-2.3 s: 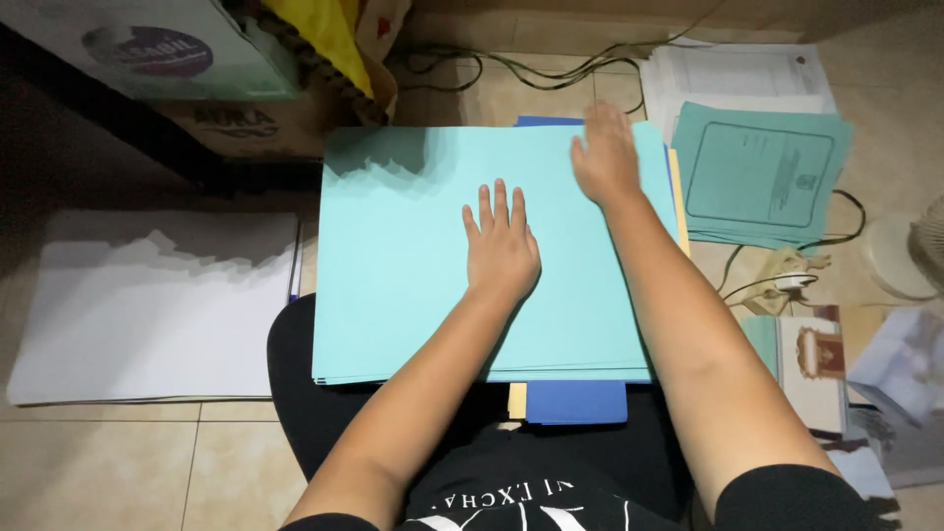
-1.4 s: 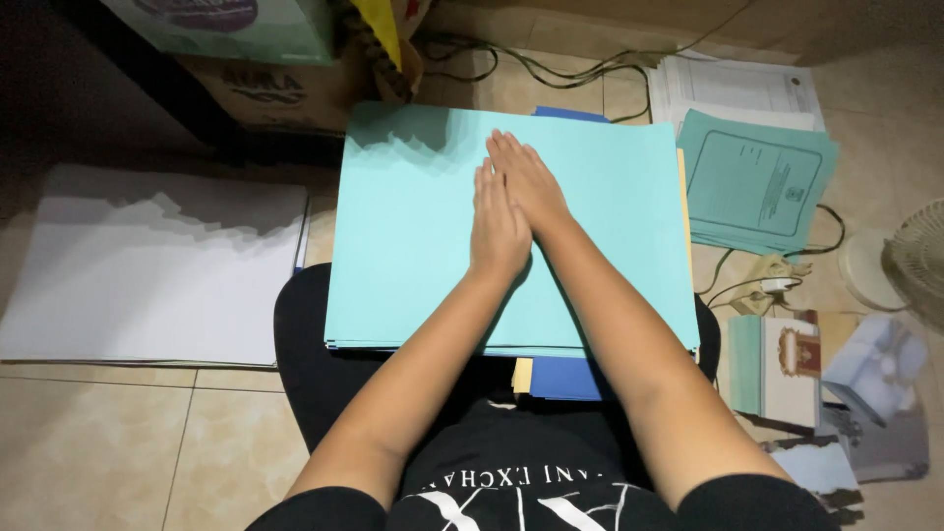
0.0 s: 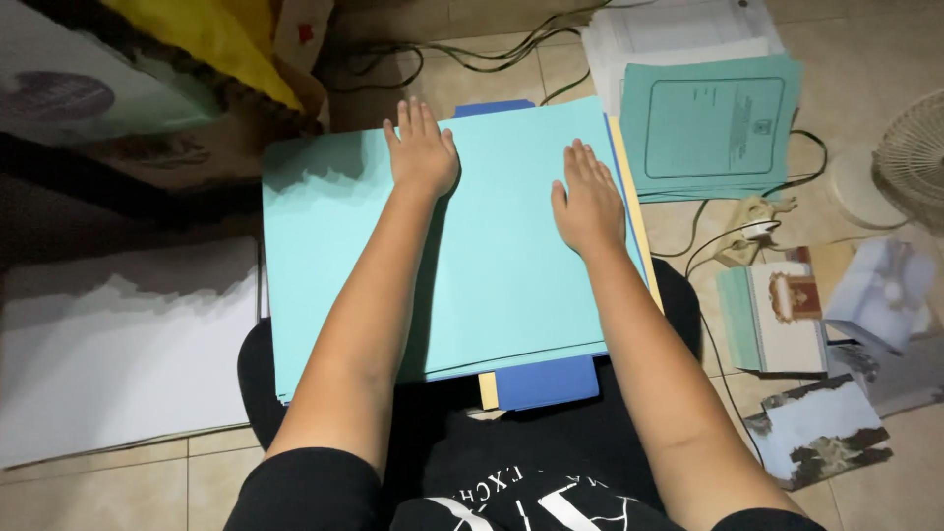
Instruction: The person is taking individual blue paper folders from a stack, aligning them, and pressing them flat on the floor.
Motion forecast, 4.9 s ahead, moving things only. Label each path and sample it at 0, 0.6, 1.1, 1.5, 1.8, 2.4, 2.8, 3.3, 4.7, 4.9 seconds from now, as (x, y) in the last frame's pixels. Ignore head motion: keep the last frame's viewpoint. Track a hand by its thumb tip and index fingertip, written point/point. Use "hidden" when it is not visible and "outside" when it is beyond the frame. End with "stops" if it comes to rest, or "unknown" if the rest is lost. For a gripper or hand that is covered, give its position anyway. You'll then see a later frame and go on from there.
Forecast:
left hand: (447, 130)/(424, 108) (418, 186)/(411, 156) (406, 183)/(395, 153) (423, 186)/(413, 157) (431, 195)/(424, 165) (433, 197)/(422, 162) (431, 194)/(421, 160) (459, 313)/(460, 269) (439, 219)/(420, 190) (444, 225)/(431, 194)
right hand: (556, 183)/(569, 150) (488, 238)/(499, 189) (408, 146)/(421, 100) (544, 136)/(571, 104) (580, 254)/(601, 216) (521, 107)/(550, 81) (529, 173)/(568, 146) (524, 177)/(561, 150) (431, 175)/(440, 135) (503, 140)/(524, 105)

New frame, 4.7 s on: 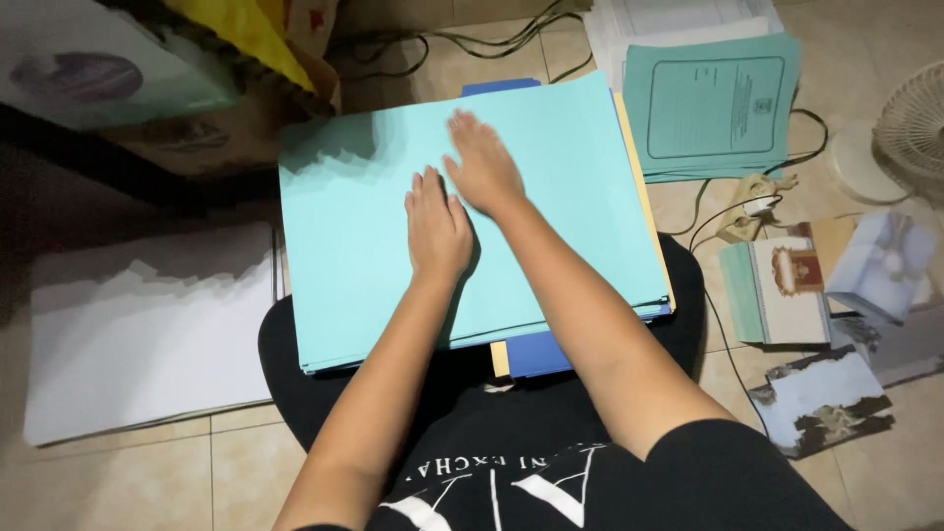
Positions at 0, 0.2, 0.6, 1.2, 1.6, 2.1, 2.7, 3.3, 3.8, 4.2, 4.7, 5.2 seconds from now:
light blue printed paper folder: (712, 106) (712, 106) (712, 106) (712, 106) (712, 106) (724, 105) (724, 110) (736, 110) (739, 114) (796, 76) (562, 183) (529, 206)
left hand: (453, 200)/(434, 173) (459, 205)/(445, 176) (464, 179)/(437, 153) (465, 179)/(443, 149) (464, 178)/(442, 147) (465, 179)/(442, 148) (466, 180)/(442, 148) (466, 181)/(441, 150) (465, 181)/(439, 150) (460, 181)/(432, 147) (439, 192)/(441, 168) (454, 244)/(439, 200)
right hand: (444, 158)/(452, 120) (513, 123)/(534, 88) (595, 238)/(614, 200) (617, 174)/(626, 140) (652, 180)/(659, 179) (640, 171)/(661, 165) (642, 176)/(661, 150) (711, 163)/(722, 160) (722, 162)/(725, 167) (735, 169)/(773, 149) (640, 228)/(661, 179) (610, 219)/(616, 177)

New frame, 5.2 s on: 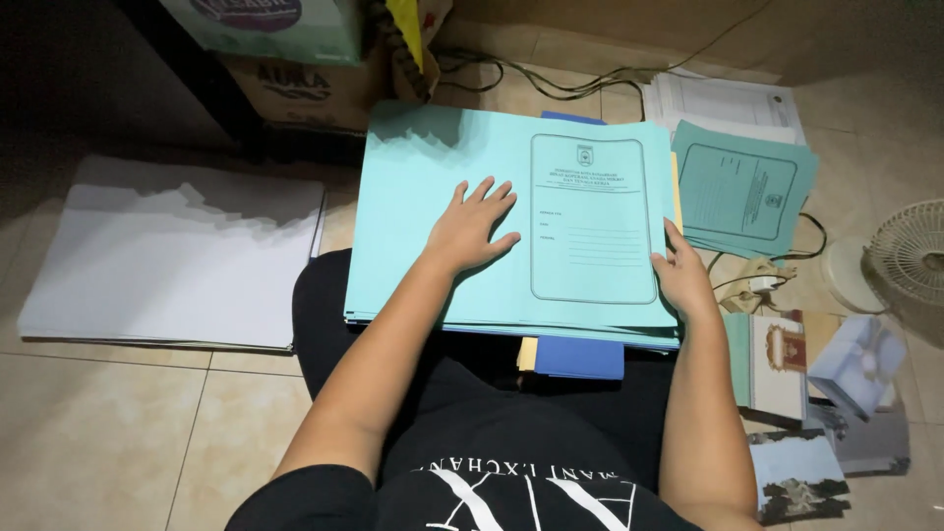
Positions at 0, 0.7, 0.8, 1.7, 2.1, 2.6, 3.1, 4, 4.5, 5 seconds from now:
light blue printed paper folder: (593, 221) (586, 224) (585, 223) (593, 203) (502, 207) (526, 218) (518, 218) (522, 216) (524, 225) (522, 223)
left hand: (519, 236)/(513, 197) (519, 239)/(515, 195) (519, 240)/(517, 197) (513, 232)/(520, 200) (421, 196)/(429, 173) (505, 185)/(504, 169) (495, 204)/(497, 168) (496, 180)/(494, 168) stops
right hand: (655, 254)/(668, 220) (648, 255)/(662, 227) (643, 254)/(669, 231) (656, 213)/(624, 200) (497, 254)/(502, 218) (516, 250)/(514, 217) (500, 162)/(512, 131) (501, 165)/(517, 136) (499, 172)/(516, 141) (498, 185)/(512, 150)

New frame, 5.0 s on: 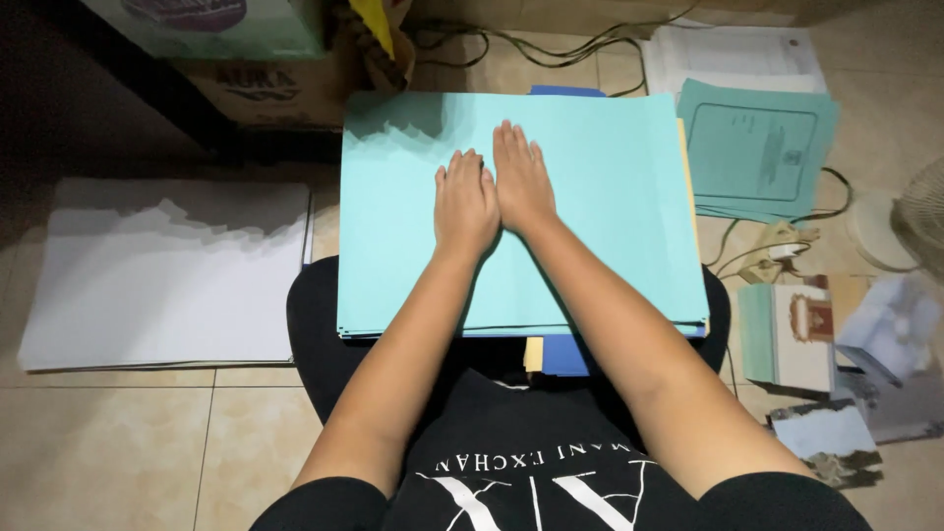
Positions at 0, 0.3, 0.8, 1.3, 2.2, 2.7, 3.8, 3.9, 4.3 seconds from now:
right hand: (487, 172)/(498, 131) (477, 122)/(496, 88) (488, 175)/(504, 137) (469, 129)/(492, 95) (545, 254)/(569, 219) (594, 233)/(629, 207) (607, 218)/(638, 190) (600, 208)/(634, 182) (585, 139)/(619, 115)

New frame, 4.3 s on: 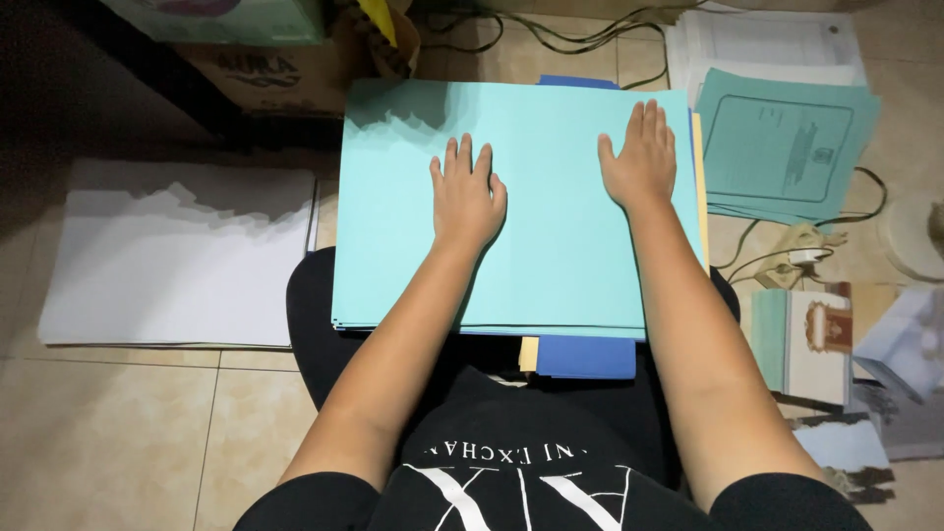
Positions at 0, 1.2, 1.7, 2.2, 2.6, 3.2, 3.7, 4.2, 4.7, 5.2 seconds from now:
right hand: (603, 136)/(641, 110) (597, 140)/(632, 115) (579, 165)/(611, 135) (569, 151)/(599, 120) (570, 153)/(599, 122) (571, 152)/(600, 122) (577, 153)/(605, 119) (585, 142)/(618, 109) (574, 149)/(597, 109) (607, 109)/(645, 90)

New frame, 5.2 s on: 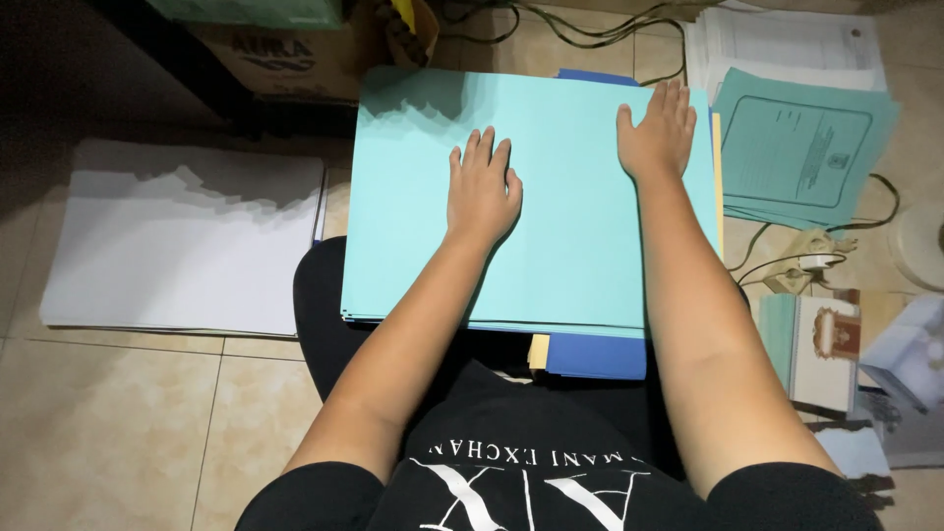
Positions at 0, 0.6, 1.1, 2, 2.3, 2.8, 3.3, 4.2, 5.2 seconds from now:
light blue printed paper folder: (798, 150) (798, 150) (798, 150) (798, 150) (798, 150) (798, 150) (807, 161) (772, 159) (639, 207)
left hand: (509, 173)/(505, 145) (512, 175)/(497, 142) (565, 261)/(559, 212) (569, 156)/(542, 117) (571, 152)/(539, 111) (571, 151)/(539, 109) (568, 147)/(539, 109) (556, 159)/(560, 148) (554, 248)/(543, 199)
right hand: (625, 104)/(664, 86) (629, 195)/(666, 166) (627, 194)/(661, 165) (638, 215)/(662, 186) (639, 309)/(664, 267) (723, 232)/(719, 232) (718, 214)/(719, 204) (724, 284)/(711, 279) (718, 305)/(743, 266)

